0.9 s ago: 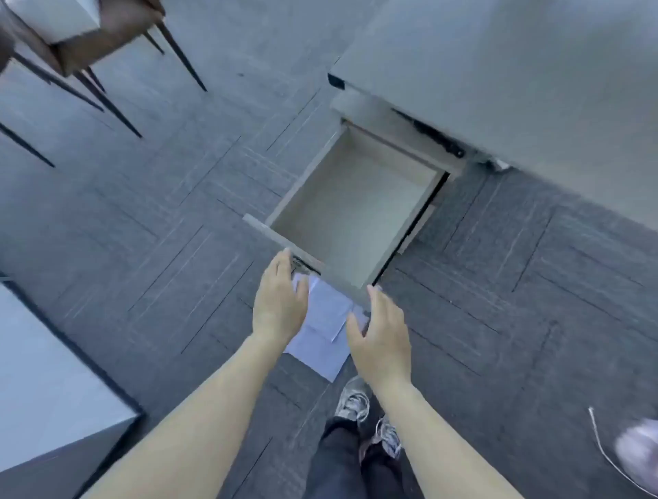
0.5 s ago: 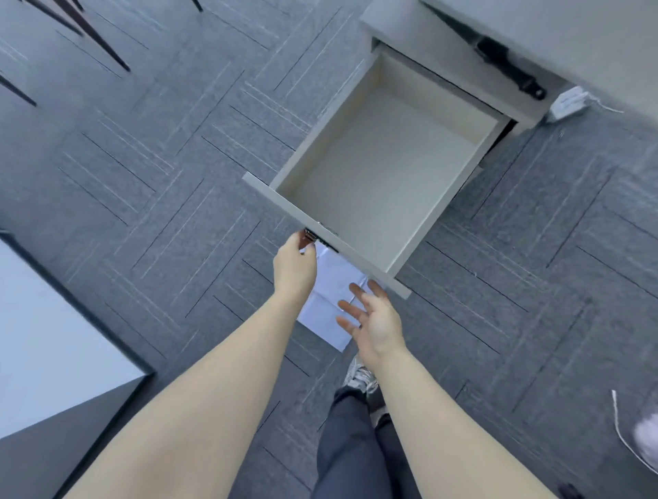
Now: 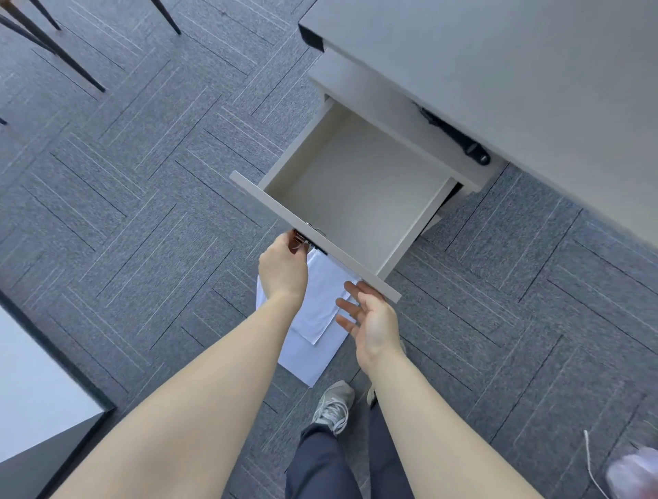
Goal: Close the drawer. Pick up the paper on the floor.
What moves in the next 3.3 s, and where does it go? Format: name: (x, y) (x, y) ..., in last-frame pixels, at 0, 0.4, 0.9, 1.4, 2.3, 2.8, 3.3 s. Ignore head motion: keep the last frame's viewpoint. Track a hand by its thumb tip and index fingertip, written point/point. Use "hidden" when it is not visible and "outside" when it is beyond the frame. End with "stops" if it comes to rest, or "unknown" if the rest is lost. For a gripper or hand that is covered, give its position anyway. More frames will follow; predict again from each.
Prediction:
light grey cabinet drawer: (344, 204) (373, 165) (384, 155) (385, 152) hidden hidden hidden
stack of white paper sheets: (317, 314) (317, 314) (317, 314) (317, 314) (317, 314) (318, 297) (318, 300)
left hand: (302, 242)/(302, 237) (351, 174)/(346, 176) (376, 146)/(367, 146) (375, 145)/(370, 157) (249, 312)/(248, 315) (277, 289)/(278, 285) (299, 291)/(290, 286)
right hand: (358, 294)/(355, 283) (411, 223)/(411, 209) (432, 195)/(431, 183) (429, 190)/(430, 183) (315, 350)/(317, 351) (325, 316)/(327, 322) (320, 307)/(330, 314)

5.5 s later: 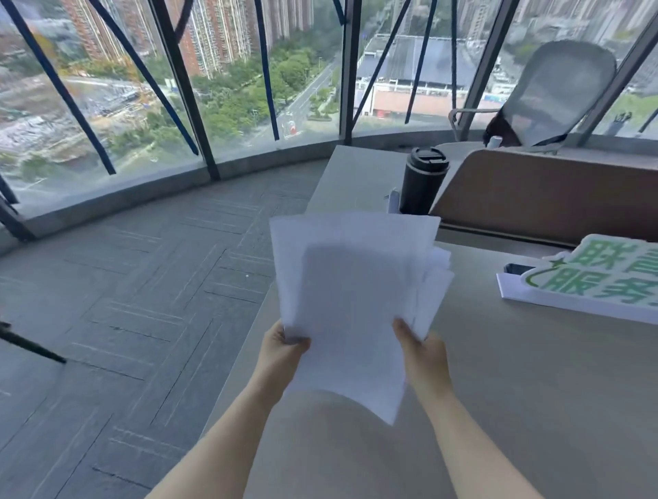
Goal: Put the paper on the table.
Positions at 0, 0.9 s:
stack of white paper sheets: (355, 307) (306, 319)
left hand: (310, 346)/(316, 328) (284, 312)/(279, 303)
right hand: (391, 322)/(390, 340) (346, 323)/(345, 324)

